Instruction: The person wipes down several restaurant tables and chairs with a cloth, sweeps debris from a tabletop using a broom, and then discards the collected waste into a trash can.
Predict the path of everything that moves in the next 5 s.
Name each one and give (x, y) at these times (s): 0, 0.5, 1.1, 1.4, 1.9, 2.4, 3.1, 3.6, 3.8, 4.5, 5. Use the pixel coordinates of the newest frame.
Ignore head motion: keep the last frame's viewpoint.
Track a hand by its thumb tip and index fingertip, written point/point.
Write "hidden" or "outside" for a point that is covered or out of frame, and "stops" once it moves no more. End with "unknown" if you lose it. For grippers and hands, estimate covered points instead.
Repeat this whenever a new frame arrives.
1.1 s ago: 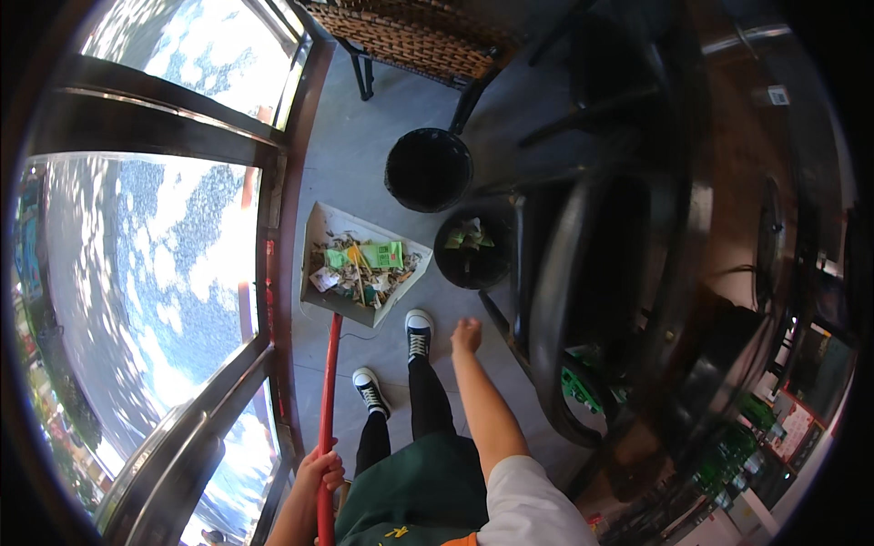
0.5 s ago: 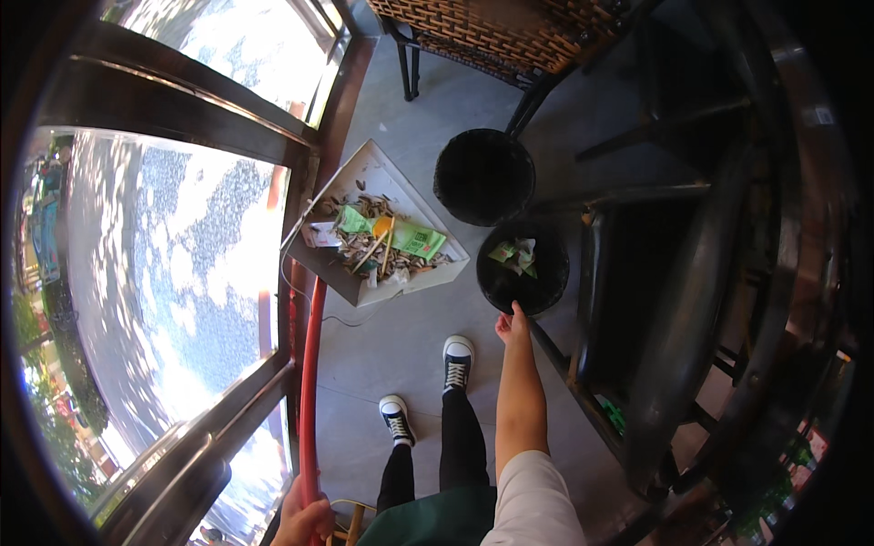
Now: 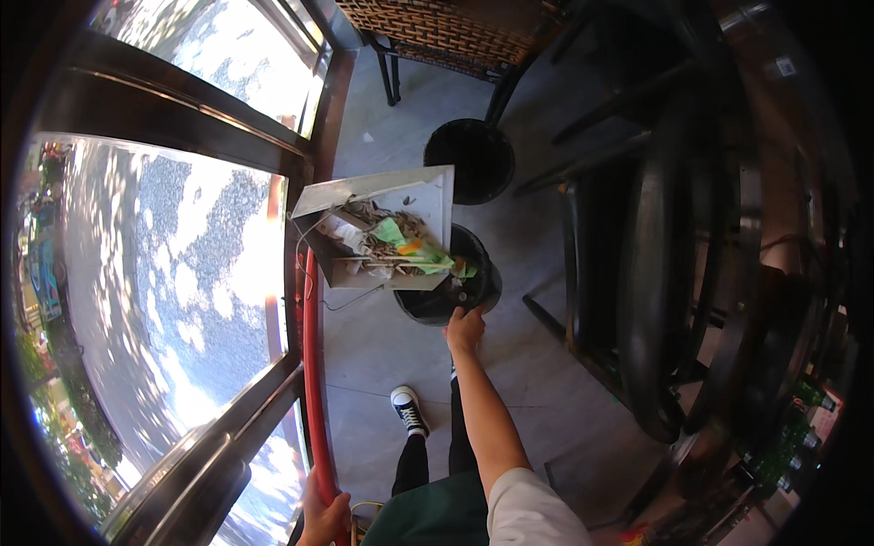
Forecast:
metal dustpan with long red handle: (373, 232) (370, 212) (382, 191) (396, 191) (379, 189) (350, 223) (446, 396) (527, 497) (551, 492) (569, 509) (573, 532)
round black trash can with scraps: (449, 278) (404, 272) (422, 264) (427, 265) (440, 260) (485, 257) (499, 254) (499, 254) (499, 254) hidden hidden
left hand: (343, 494)/(325, 467) (339, 502)/(309, 476) (338, 504)/(309, 484) (351, 499)/(324, 480) (353, 494)/(317, 469) (338, 463)/(321, 435) (353, 470)/(347, 469) (470, 508)/(462, 506) (509, 500)/(499, 499) (584, 516)/(574, 511) (581, 541)/(575, 535)
right hand: (459, 310)/(474, 302) (420, 288)/(442, 278) (443, 287)/(469, 271) (446, 286)/(464, 278) (463, 290)/(474, 281) (493, 290)/(505, 290) (489, 435)/(491, 429) (470, 519)/(470, 514) (483, 530)/(483, 526) outside outside

